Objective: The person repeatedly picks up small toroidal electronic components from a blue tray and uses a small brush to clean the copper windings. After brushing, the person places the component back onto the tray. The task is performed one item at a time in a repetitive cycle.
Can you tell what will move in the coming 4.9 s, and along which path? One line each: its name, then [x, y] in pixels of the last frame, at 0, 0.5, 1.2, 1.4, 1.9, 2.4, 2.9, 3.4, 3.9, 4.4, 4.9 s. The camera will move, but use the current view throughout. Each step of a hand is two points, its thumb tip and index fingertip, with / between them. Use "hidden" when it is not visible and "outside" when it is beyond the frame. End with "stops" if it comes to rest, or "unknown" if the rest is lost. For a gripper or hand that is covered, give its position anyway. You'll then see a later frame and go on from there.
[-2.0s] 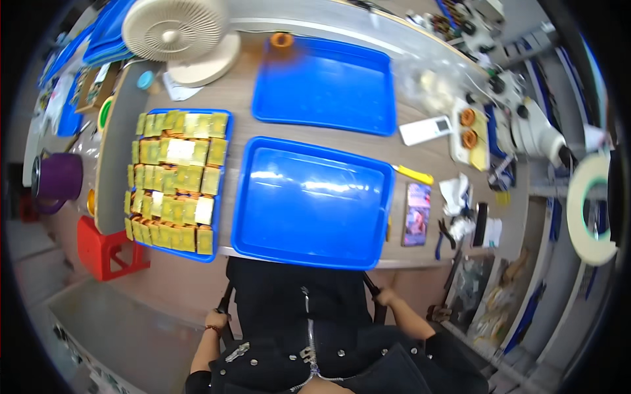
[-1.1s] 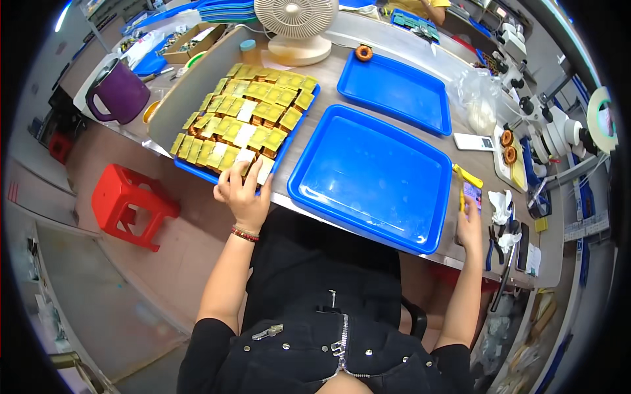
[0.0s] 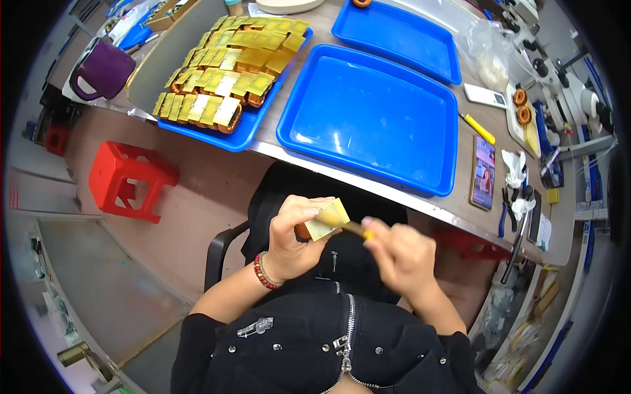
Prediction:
small yellow-handled brush: [350, 227] [445, 237] [414, 253] [421, 253] [376, 288] [387, 210] [351, 283] [401, 225] [423, 203] [341, 229] [373, 225]
copper toroid with yellow board: [320, 221] [352, 222] [356, 231] [363, 236] [350, 209] [311, 221] [312, 224] [308, 222] [240, 210] [337, 225] [318, 230]
left hand: [334, 227]/[311, 204] [368, 226]/[334, 168] [355, 242]/[355, 178] [348, 233]/[357, 182] [356, 226]/[347, 176] [283, 209]/[318, 180] [283, 219]/[317, 182] [276, 216]/[308, 179] [200, 220]/[229, 173] [322, 216]/[347, 198] [308, 217]/[335, 204]
right hand: [367, 243]/[369, 223] [377, 265]/[406, 189] [355, 256]/[386, 193] [354, 262]/[378, 196] [351, 227]/[367, 192] [393, 214]/[404, 198] [372, 262]/[371, 246] [402, 226]/[410, 211] [409, 216]/[412, 206] [378, 243]/[385, 235] [402, 236]/[410, 228]

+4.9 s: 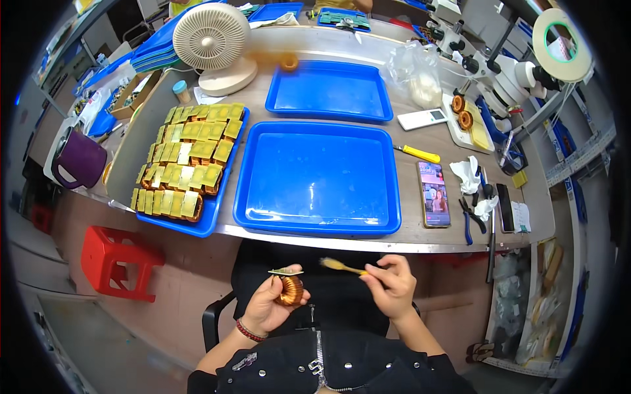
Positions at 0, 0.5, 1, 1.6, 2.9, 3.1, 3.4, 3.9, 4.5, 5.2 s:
small yellow-handled brush: [350, 269] [345, 277] [346, 273] [321, 264] [266, 112] [276, 108] [316, 213] [331, 258] [327, 132] [293, 55]
copper toroid with yellow board: [288, 287] [273, 285] [283, 286] [286, 284] [274, 134] [269, 129] stops
copper toroid with yellow board: [191, 206] [191, 206] [191, 206] [191, 206] [206, 206] [204, 205] [234, 236] [284, 275] [299, 161] [301, 70]
copper toroid with yellow board: [177, 204] [177, 204] [177, 204] [177, 204] [177, 204] [177, 204] [177, 204] [177, 204] [177, 204] [201, 211]
left hand: [274, 278]/[297, 263] [256, 284]/[284, 256] [258, 274]/[290, 254] [257, 269]/[295, 252] [210, 218]/[210, 208] [208, 217]/[206, 207] [227, 247]/[222, 233] [285, 291]/[248, 244] [243, 231]/[213, 201] [210, 222]/[201, 208]
right hand: [364, 276]/[369, 268] [361, 281]/[363, 271] [360, 277]/[364, 262] [342, 267]/[342, 256] [268, 130]/[278, 113] [278, 116]/[290, 99] [291, 244]/[284, 203] [298, 295]/[295, 264] [299, 168]/[301, 148] [296, 68]/[307, 56]

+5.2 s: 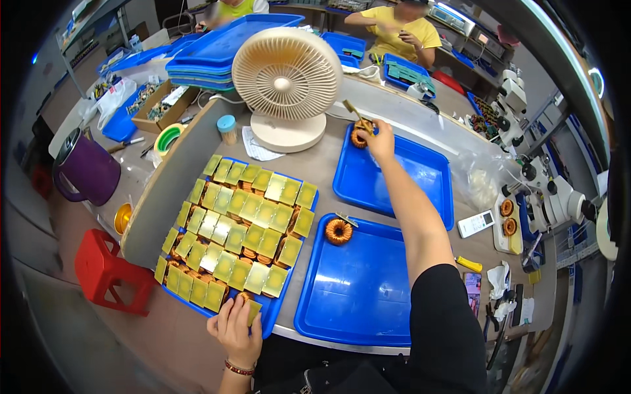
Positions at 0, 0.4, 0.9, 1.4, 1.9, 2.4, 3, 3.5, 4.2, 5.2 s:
small yellow-handled brush: [359, 116] [407, 144] [408, 372] [418, 386] [360, 354] [351, 128] [411, 149] [380, 380] [396, 376] [361, 178]
copper toroid with yellow board: [247, 308] [277, 333] [361, 378] [371, 389] [356, 341] [356, 142] [360, 146] stops
copper toroid with yellow board: [215, 296] [215, 296] [215, 296] [215, 296] [215, 296] [219, 295] [266, 348] outside outside [353, 201]
left hand: [255, 316]/[247, 305] [282, 337]/[249, 306] [367, 387]/[335, 336] outside/[365, 374] [354, 358]/[337, 334] [231, 303]/[219, 287] [275, 355]/[218, 319] outside/[272, 371] outside/[310, 387] [328, 340]/[323, 320]
right hand: [359, 134]/[373, 121] [368, 173]/[370, 151] [358, 387]/[372, 365] [365, 393]/[385, 380] [351, 359]/[350, 333] [350, 145]/[363, 133] [369, 178]/[383, 153] outside/[315, 371] outside/[338, 377] [355, 202]/[356, 188]

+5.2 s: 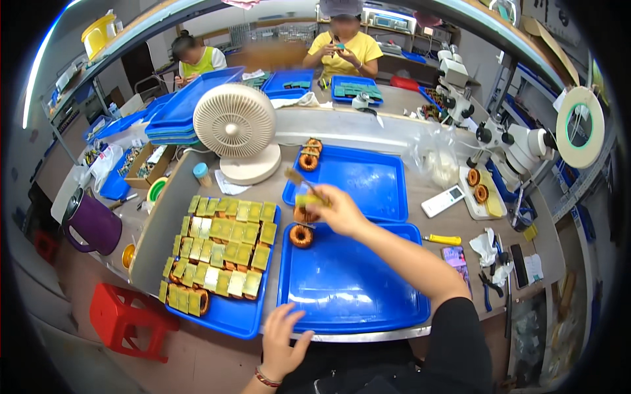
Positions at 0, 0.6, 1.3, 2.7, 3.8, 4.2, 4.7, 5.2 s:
small yellow-handled brush: [308, 186] [325, 194] [340, 201] outside [341, 378] [359, 343] outside [344, 350]
copper toroid with yellow board: [308, 208] [311, 173] stops
copper toroid with yellow board: [197, 302] [197, 302] [197, 302] [310, 373] [312, 371] [309, 371] [308, 370] [317, 368]
left hand: [311, 332]/[300, 312] [317, 334]/[309, 321] [214, 309]/[186, 297] [318, 393]/[294, 352] [273, 370]/[299, 347] [274, 367]/[302, 348] [275, 371]/[300, 347] [329, 374]/[279, 353]
right hand: [307, 207]/[307, 196] [301, 191]/[309, 176] [346, 217]/[346, 206] [314, 388]/[311, 382] [365, 369]/[357, 370] [373, 345]/[372, 344] [374, 388]/[370, 381] [361, 361]/[362, 353]

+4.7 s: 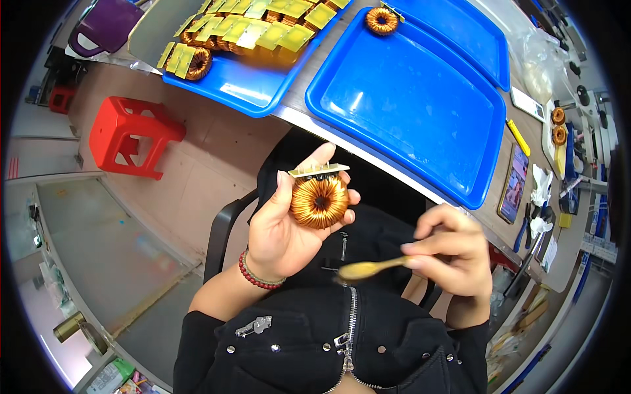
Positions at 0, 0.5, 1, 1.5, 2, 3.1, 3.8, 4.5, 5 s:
small yellow-handled brush: [385, 265] [402, 174] [403, 197] [426, 189] [394, 193] [408, 128] [373, 9] outside [419, 227]
copper toroid with yellow board: [319, 197] [335, 198] [329, 196] [332, 198] [344, 193] [362, 176] [381, 32] [374, 30] [374, 30]
copper toroid with yellow board: [191, 63] [191, 63] [191, 63] [191, 63] [191, 63] [191, 63] [196, 66] [212, 80] [310, 213]
left hand: [280, 171]/[332, 148] [352, 212]/[301, 139] [345, 204]/[295, 133] [361, 221]/[290, 119] [363, 222]/[319, 135] [340, 150]/[361, 133] [209, 76]/[180, 79] [238, 94]/[174, 69] [323, 230]/[279, 153]
right hand: [409, 264]/[410, 248] [414, 207]/[429, 191] [430, 207]/[440, 196] [444, 207]/[456, 196] [416, 208]/[430, 197] [390, 168]/[377, 139] [374, 30]/[386, 11] [389, 19]/[390, 7] [356, 263]/[365, 167]

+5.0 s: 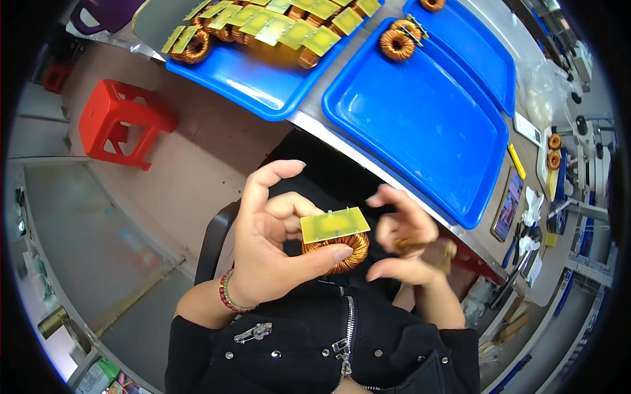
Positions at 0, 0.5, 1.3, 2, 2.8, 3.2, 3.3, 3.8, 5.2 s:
small yellow-handled brush: [429, 249] [417, 289] [438, 203] [383, 248] [394, 225] [441, 217] [418, 234] [407, 206] [417, 64]
copper toroid with yellow board: [335, 237] [368, 235] [364, 225] [363, 216] [375, 209] [386, 199] [383, 204] [376, 200] [394, 91]
left hand: [341, 251]/[299, 167] [362, 251]/[346, 198] [315, 211]/[356, 175] [309, 207]/[351, 167] [377, 228]/[341, 157] [352, 181]/[361, 155] [350, 178]/[371, 165] [329, 168]/[380, 176] [366, 135]/[346, 82]
right hand: [366, 280]/[381, 186] [348, 256]/[383, 220] [440, 231]/[441, 207] [407, 250]/[410, 246] [412, 246]/[426, 232] [444, 233]/[453, 222] [426, 242]/[440, 229] [422, 220]/[433, 208] [390, 100]/[392, 73]

